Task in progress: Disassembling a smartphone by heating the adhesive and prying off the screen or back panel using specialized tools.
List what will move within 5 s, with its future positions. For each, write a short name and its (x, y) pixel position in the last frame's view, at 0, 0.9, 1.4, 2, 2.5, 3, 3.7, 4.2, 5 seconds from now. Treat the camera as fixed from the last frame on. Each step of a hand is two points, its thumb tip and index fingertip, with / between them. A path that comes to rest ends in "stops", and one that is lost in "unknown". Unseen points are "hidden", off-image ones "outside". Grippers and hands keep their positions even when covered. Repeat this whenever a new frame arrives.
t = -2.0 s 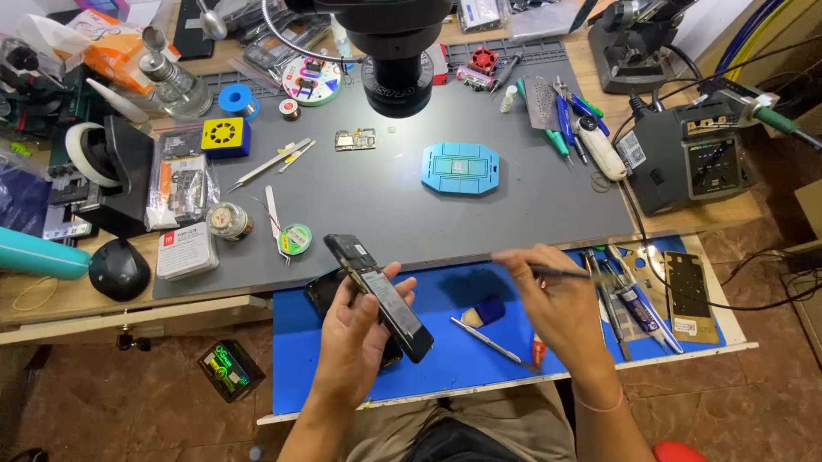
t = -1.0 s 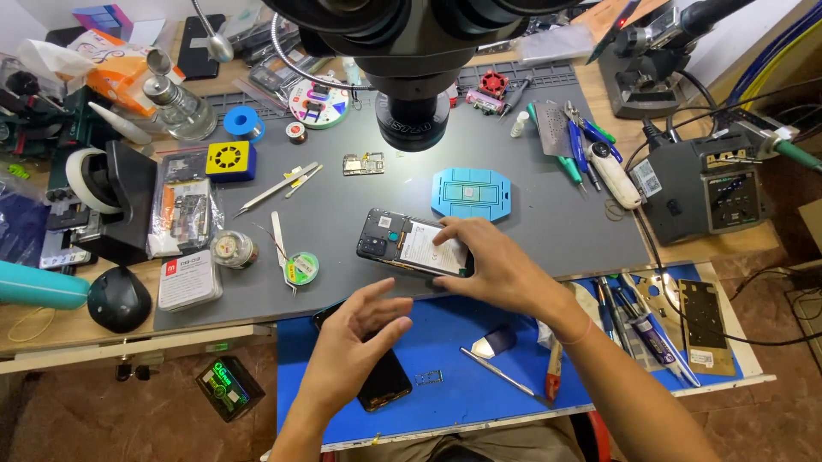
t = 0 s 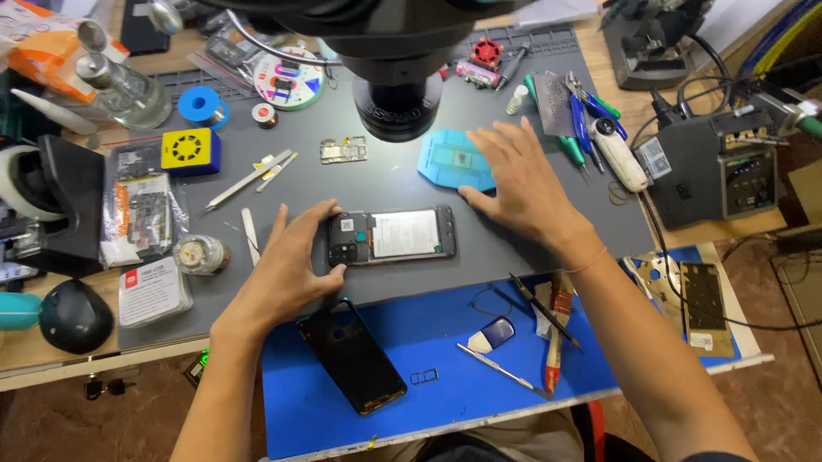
black phone back cover: (352, 357) (366, 360) (339, 369) (342, 387) (395, 381) stops
SIM card tray: (424, 376) (424, 376) (424, 376) (437, 363) hidden hidden hidden hidden hidden
thin rectangular metal sheet: (703, 300) (703, 300) (703, 300) (703, 300) (703, 300) (703, 291) (712, 295) (621, 280) (460, 253)
black and gold pick tool: (545, 312) (486, 362) (537, 342) stops
slim silver scalpel: (501, 370) (470, 349) hidden hidden (490, 367) stops
left hand: (342, 272)/(337, 201) (295, 341)/(276, 331) (296, 361)/(290, 362) (315, 412)/(272, 369) (322, 392)/(301, 367) (347, 346)/(338, 318) (342, 307)/(341, 279) (364, 280)/(355, 221) (373, 279)/(362, 229)
right hand: (464, 191)/(469, 136) (499, 361)/(486, 351) (460, 387)/(451, 375) (446, 374)/(454, 373) (574, 325)/(572, 315) (701, 310)/(743, 289) (695, 319)/(774, 289) (724, 358)/(820, 305) (480, 264)/(474, 237)

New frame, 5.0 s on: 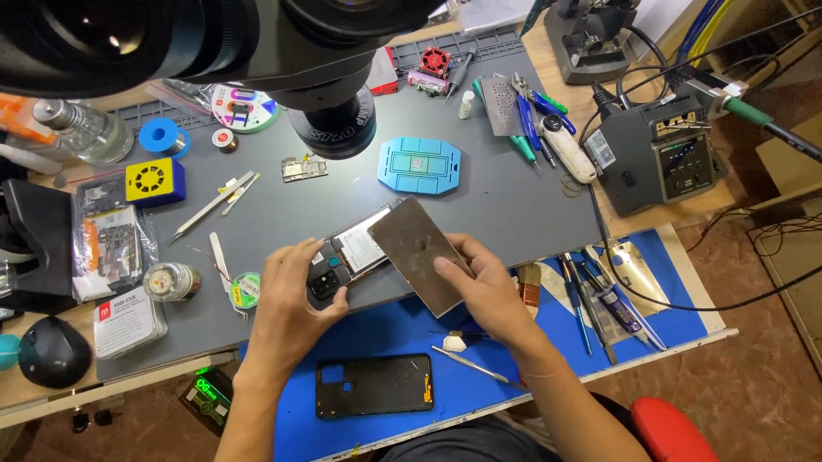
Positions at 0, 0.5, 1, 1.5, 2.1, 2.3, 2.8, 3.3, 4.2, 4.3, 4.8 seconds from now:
thin rectangular metal sheet: (421, 255) (396, 240) (394, 245) (385, 249) (388, 253) stops
left hand: (340, 288)/(323, 241) (354, 278)/(341, 264) (354, 272)/(348, 270) (355, 271)/(351, 269) (368, 279)/(368, 259) (365, 276)/(367, 256) (368, 275)/(368, 257) (365, 277)/(363, 255) (269, 266)/(268, 249) (198, 270)/(193, 253) (145, 356)/(151, 348)
right hand: (436, 265)/(431, 239) (411, 251)/(416, 218) (401, 263)/(414, 226) (389, 269)/(404, 232) (399, 266)/(417, 232) (518, 239)/(528, 218) (653, 279)/(649, 263) (624, 281)/(613, 303) (518, 280)/(512, 285) (504, 278)/(502, 290) (428, 290)/(433, 301)

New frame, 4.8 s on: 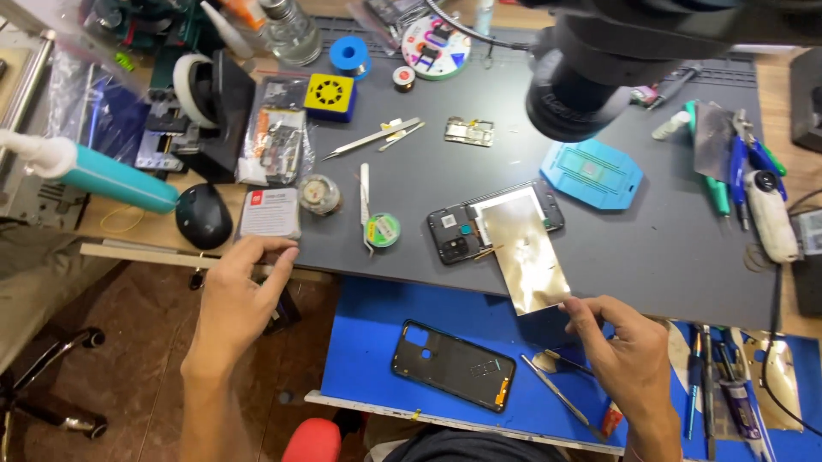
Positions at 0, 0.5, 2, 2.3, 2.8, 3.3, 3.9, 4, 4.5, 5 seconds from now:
long straight steel tweezers: (372, 137) (372, 137) (433, 209) (500, 247) (613, 301) (673, 270) stops
black and gold pick tool: (574, 363) (574, 363) (574, 363) (574, 363) (574, 363) (574, 363) (588, 365) (581, 364) (584, 363) (593, 342)
left hand: (290, 255)/(294, 249) (303, 195)/(305, 191) (453, 225)/(448, 209) (530, 275)/(524, 257) (624, 314)/(626, 308) (616, 363)/(624, 359) (531, 281)/(549, 273) (528, 275)/(543, 266) (516, 266)/(523, 252) (546, 291)/(560, 277)
right hand: (569, 306)/(564, 318) (521, 308)/(521, 308) (634, 304)/(626, 315) (647, 313)/(646, 305) (629, 329)/(625, 320) (684, 293)/(682, 290) (600, 381)/(598, 367) (590, 379)/(589, 361) (591, 374)/(590, 366) (594, 361)/(597, 346)

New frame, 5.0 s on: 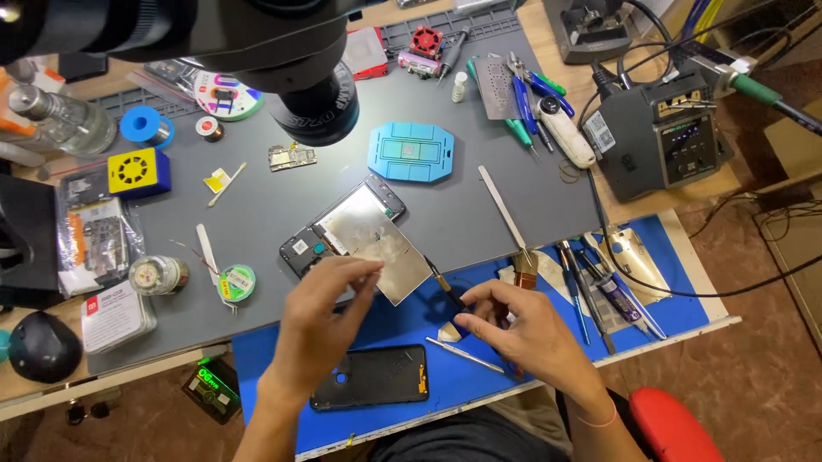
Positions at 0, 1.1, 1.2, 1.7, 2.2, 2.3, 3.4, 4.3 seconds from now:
black and gold pick tool: (460, 304) (301, 323) (300, 323) (302, 325) (304, 326) (305, 327) (277, 318) (285, 313)
left hand: (379, 283)/(383, 266) (325, 298)/(321, 282) (324, 296)/(320, 281) (329, 295)/(326, 282) (333, 294)/(330, 279) (333, 294)/(330, 279) (309, 289)/(306, 274) (317, 290)/(312, 275)
right hand: (458, 323)/(460, 306) (379, 302)/(400, 245) (378, 305)/(398, 244) (383, 304)/(400, 244) (382, 294)/(392, 243) (379, 290)/(381, 246) (365, 276)/(356, 243) (366, 289)/(386, 234)

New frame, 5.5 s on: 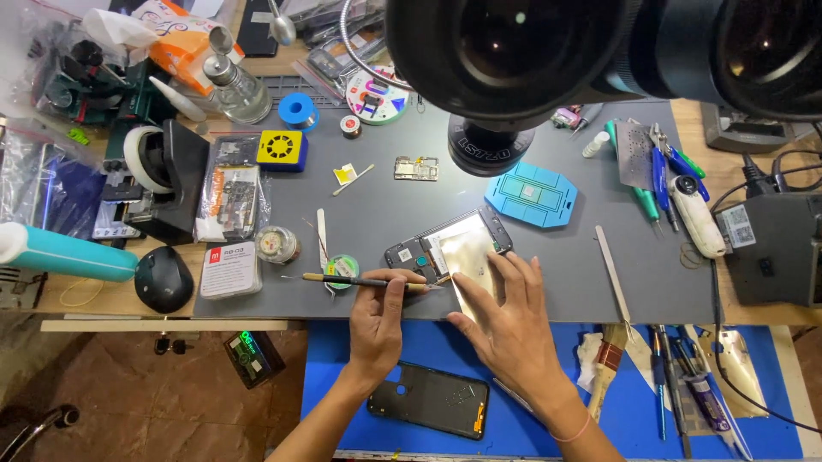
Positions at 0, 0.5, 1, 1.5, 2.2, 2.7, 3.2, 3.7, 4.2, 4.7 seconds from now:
black and gold pick tool: (363, 281) (373, 277) (376, 281) (424, 312) (583, 397) (574, 394) stops
grey double-ended blade tool: (674, 395) (674, 395) (674, 395) (674, 395) (674, 395) (669, 381) (684, 404) (552, 388) (549, 390) (502, 397)
left hand: (396, 281)/(407, 278) (402, 287)/(408, 274) (395, 278)/(409, 284) (455, 317)/(460, 320) (472, 379)/(486, 354) (465, 377)/(477, 351) (477, 372)/(488, 355) (502, 376)/(509, 372) (487, 371)/(490, 371) (477, 377)/(495, 336)
right hand: (451, 314)/(458, 274) (508, 298)/(510, 274) (551, 357)/(548, 337) (545, 391)/(546, 372) (592, 402)/(595, 396) (672, 396)/(681, 391) (707, 435)/(703, 424) (586, 407)/(584, 396) (591, 417)/(589, 403) (553, 410)/(553, 396)

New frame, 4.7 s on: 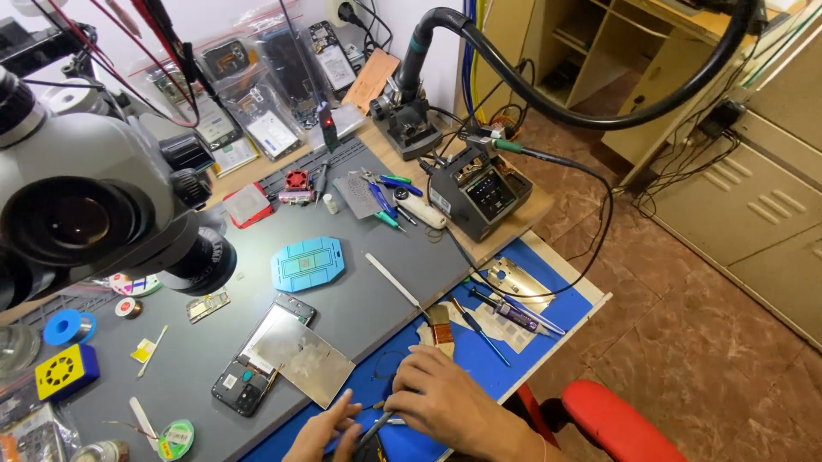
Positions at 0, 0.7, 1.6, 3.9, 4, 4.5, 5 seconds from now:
grey double-ended blade tool: (369, 432) (286, 414) (209, 412) (208, 404) (184, 412) (175, 418) (183, 429)
hot air gun handpiece: (412, 67) (412, 67) (412, 67) (427, 52) (431, 61) (412, 303) (374, 374)
left hand: (358, 431)/(352, 386) (299, 423)/(300, 411) (189, 402)/(235, 391) (221, 401)/(203, 397) (210, 399)/(199, 400) (205, 409)/(189, 406) (219, 416)/(200, 415)
right hand: (391, 413)/(383, 404) (388, 353)/(379, 330) (469, 221)/(515, 182) (407, 45)/(428, 31) (412, 53)/(427, 44) (389, 302)/(416, 282) (351, 387)/(364, 358)

